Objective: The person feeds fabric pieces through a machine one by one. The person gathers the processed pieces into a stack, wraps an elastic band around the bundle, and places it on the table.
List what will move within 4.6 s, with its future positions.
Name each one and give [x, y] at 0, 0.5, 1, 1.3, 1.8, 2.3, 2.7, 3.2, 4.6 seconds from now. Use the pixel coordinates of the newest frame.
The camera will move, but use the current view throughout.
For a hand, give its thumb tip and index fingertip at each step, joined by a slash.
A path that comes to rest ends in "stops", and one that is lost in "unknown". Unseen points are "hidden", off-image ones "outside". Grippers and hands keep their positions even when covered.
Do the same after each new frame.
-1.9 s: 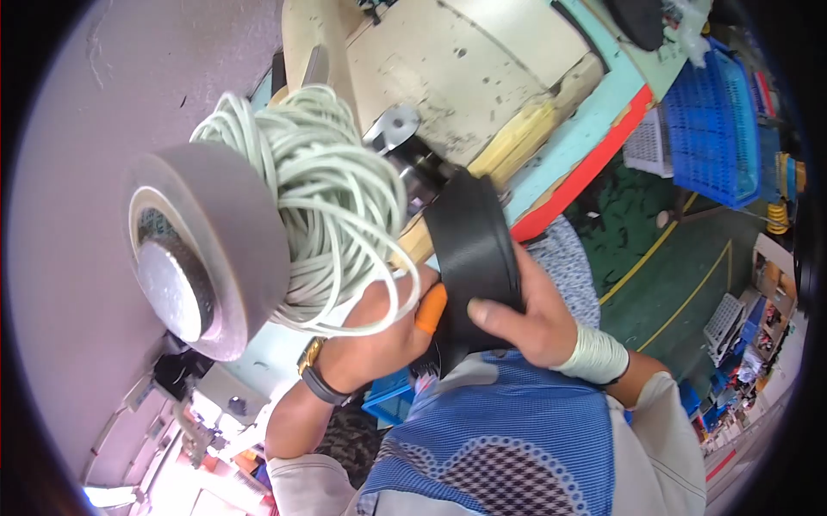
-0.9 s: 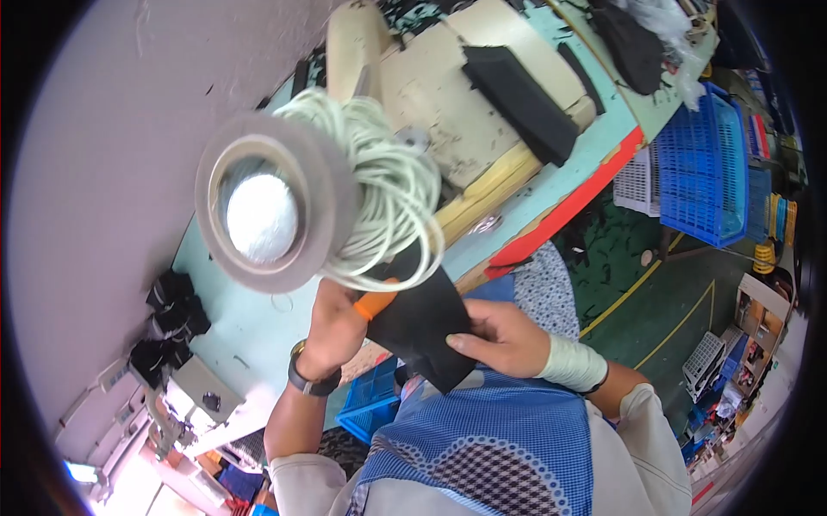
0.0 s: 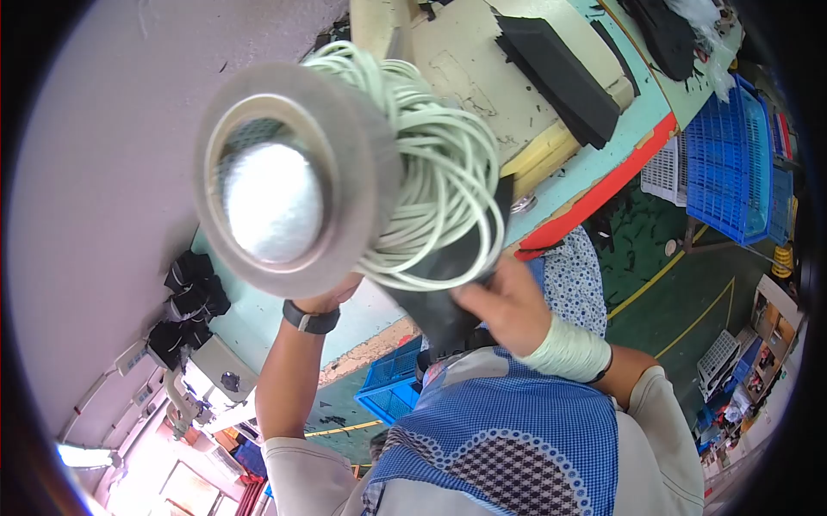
black fabric piece: [446, 297] [433, 303] [483, 257] [442, 292] [445, 297] [434, 297] [492, 218] hidden hidden
black fabric piece: hidden hidden hidden hidden hidden hidden hidden [455, 324] [443, 296]
left hand: [362, 215]/[365, 209] [364, 227]/[370, 232] [358, 222]/[366, 222] [371, 231]/[378, 229] [371, 230]/[379, 230] [388, 223]/[392, 234] [467, 250]/[460, 243] [437, 266]/[409, 215] [414, 266]/[424, 269]
right hand: [452, 283]/[442, 266] [453, 303]/[443, 280] [471, 279]/[460, 253] [453, 305]/[437, 273] [458, 305]/[450, 284] [452, 307]/[441, 291] [502, 256]/[495, 216] [483, 137]/[472, 105] [463, 317]/[447, 321]

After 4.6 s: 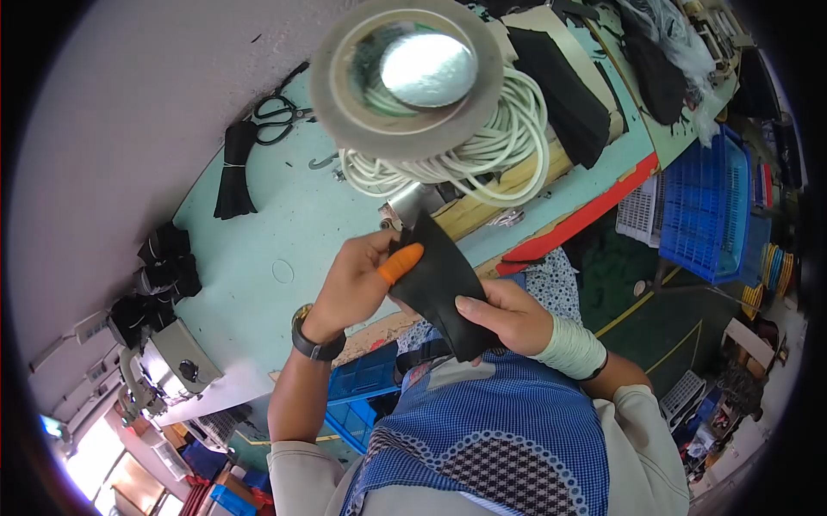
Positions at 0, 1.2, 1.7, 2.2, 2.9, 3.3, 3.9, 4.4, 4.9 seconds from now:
stack of black fabric pieces: [565, 97] [565, 97] [565, 97] [567, 70] [479, 345] [434, 299] [425, 292] [420, 287] [416, 297]
black fabric piece: [439, 284] [433, 292] [561, 150] hidden hidden hidden hidden hidden hidden
left hand: [415, 250]/[422, 257] [370, 219]/[379, 216] [535, 267]/[528, 241] [545, 306]/[547, 249] [466, 360]/[470, 316] [417, 316]/[418, 316] [408, 219]/[405, 243] [399, 302]/[387, 287] [395, 267]/[395, 273]
right hand: [459, 304]/[439, 311] [442, 290]/[420, 282] [568, 196]/[577, 143] [574, 119]/[589, 83] [502, 306]/[486, 299] [488, 289]/[484, 274] [474, 174]/[473, 153] [513, 245]/[523, 220] [488, 225]/[491, 178]

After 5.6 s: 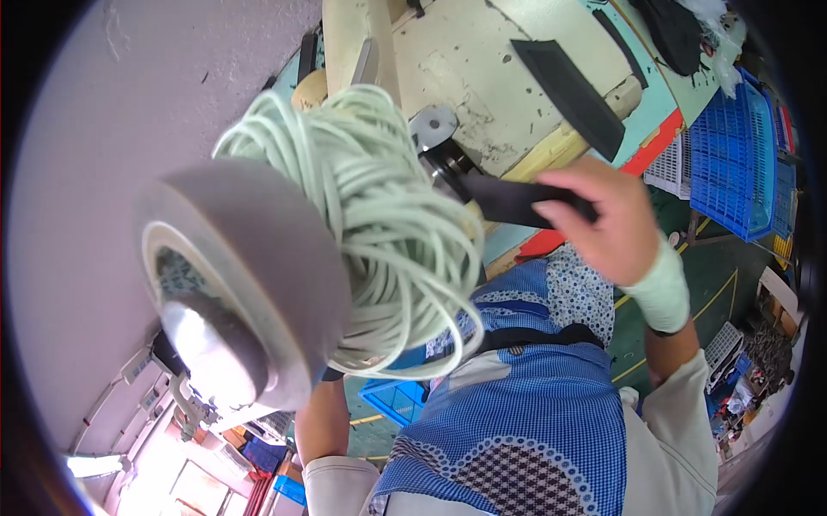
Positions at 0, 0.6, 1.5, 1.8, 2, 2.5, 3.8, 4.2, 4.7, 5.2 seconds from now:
stack of black fabric pieces: hidden hidden [437, 294] [465, 338] [423, 305] hidden [438, 294] [441, 306] [462, 311] [438, 313]
black fabric piece: [519, 203] [502, 209] [567, 91] [567, 91] [567, 91] [567, 91] hidden hidden hidden hidden
black fabric piece: hidden hidden hidden hidden hidden [484, 200] [567, 70] [559, 53] [573, 82] [573, 82]
left hand: [387, 273]/[389, 280] [384, 267]/[392, 273] [416, 308]/[405, 297] [439, 340]/[435, 314] [396, 292]/[396, 297] [388, 264]/[390, 270] [418, 305]/[405, 284] [440, 329]/[434, 309] [441, 323]/[445, 307] [381, 266]/[387, 267]
right hand: [547, 208]/[543, 182] [542, 222]/[540, 199] [572, 154]/[584, 143] [464, 326]/[455, 283] [498, 261]/[491, 221] [517, 204]/[508, 178] [577, 134]/[591, 117] [556, 93]/[573, 67] [464, 309]/[455, 271] [460, 204]/[440, 161]

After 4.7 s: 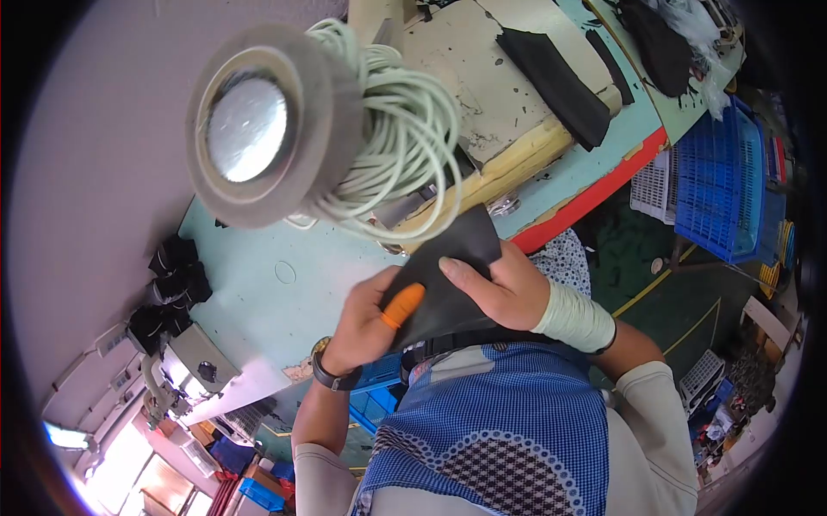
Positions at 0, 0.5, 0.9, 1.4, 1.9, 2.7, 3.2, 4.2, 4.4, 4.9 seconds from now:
stack of black fabric pieces: [443, 281] [418, 292] hidden hidden hidden hidden [420, 263] [438, 292] [409, 286] [527, 91]
black fabric piece: hidden hidden [521, 204] [516, 190] [509, 185] [531, 62] hidden hidden hidden hidden
left hand: [421, 297]/[427, 284] [367, 243]/[372, 247] [351, 258]/[361, 262] [352, 259]/[357, 265] [362, 251]/[365, 259] [362, 254]/[363, 265] [354, 246]/[349, 263] [409, 300]/[414, 286] [368, 269]/[368, 276] [382, 232]/[381, 241]
right hand: [444, 281]/[438, 247] [447, 183]/[433, 142] [545, 202]/[539, 189] [552, 188]/[545, 155] [532, 198]/[528, 177] [515, 136]/[517, 120] [529, 212]/[529, 204] [467, 279]/[461, 230] [502, 232]/[496, 206] [541, 165]/[539, 152]

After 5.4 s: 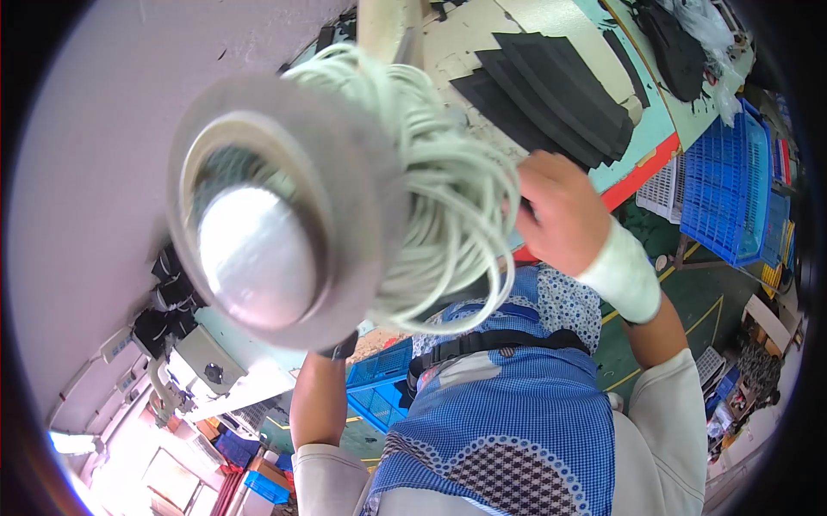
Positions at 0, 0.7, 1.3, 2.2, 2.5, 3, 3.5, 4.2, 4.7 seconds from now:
left hand: [404, 236]/[396, 254] [371, 261]/[377, 265] [386, 246]/[382, 260] [386, 261]/[386, 271] [369, 243]/[371, 249] [413, 311]/[407, 295] [417, 324]/[420, 313] [409, 241]/[403, 252] [387, 235]/[381, 260]
right hand: [504, 198]/[504, 188] [596, 179]/[602, 160] [479, 205]/[471, 173] [618, 146]/[621, 135] [480, 196]/[479, 180] [547, 191]/[558, 180] [477, 304]/[473, 266] [527, 209]/[527, 200] [472, 187]/[474, 175]

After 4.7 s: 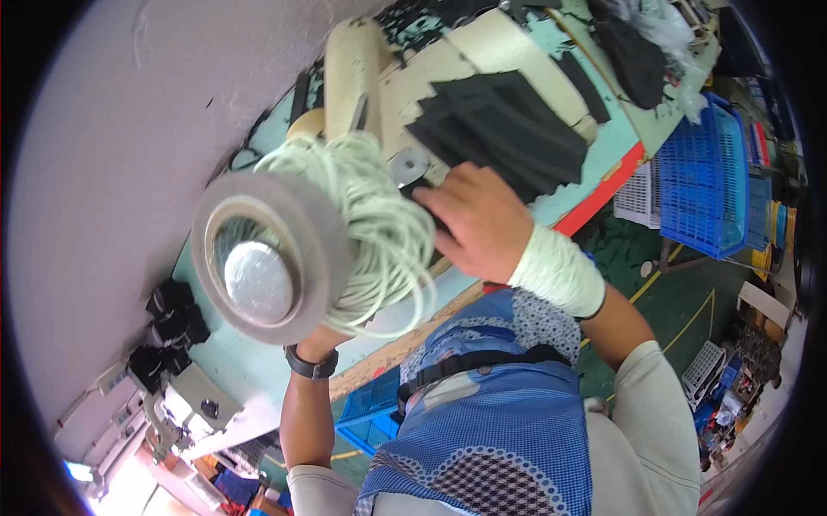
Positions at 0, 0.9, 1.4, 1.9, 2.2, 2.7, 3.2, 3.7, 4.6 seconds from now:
stack of black fabric pieces: [501, 132] [473, 119] [551, 261] [542, 316] [536, 316] [385, 405] [300, 414] [275, 384] [272, 409]
second stack of black fabric pieces: [585, 86] [585, 86] [585, 86] [529, 89] [667, 151] hidden hidden hidden hidden
white elastic band: [279, 315] [279, 315] [279, 315] [279, 315] [279, 315] [279, 315] [279, 315] [277, 348] [279, 427]
left hand: [365, 270]/[362, 292] [485, 338]/[482, 330] [552, 222]/[536, 192] [546, 359]/[509, 292] [564, 339]/[526, 257] [400, 443]/[365, 379] [310, 429]/[286, 397] [266, 400]/[269, 376] [256, 422]/[244, 395]
right hand: [435, 221]/[437, 211] [502, 165]/[527, 125] [642, 225]/[621, 149] [545, 119]/[560, 91] [688, 173]/[635, 136] [409, 419]/[368, 393] [276, 410]/[294, 398] [273, 375]/[275, 369] [278, 446]/[263, 402]

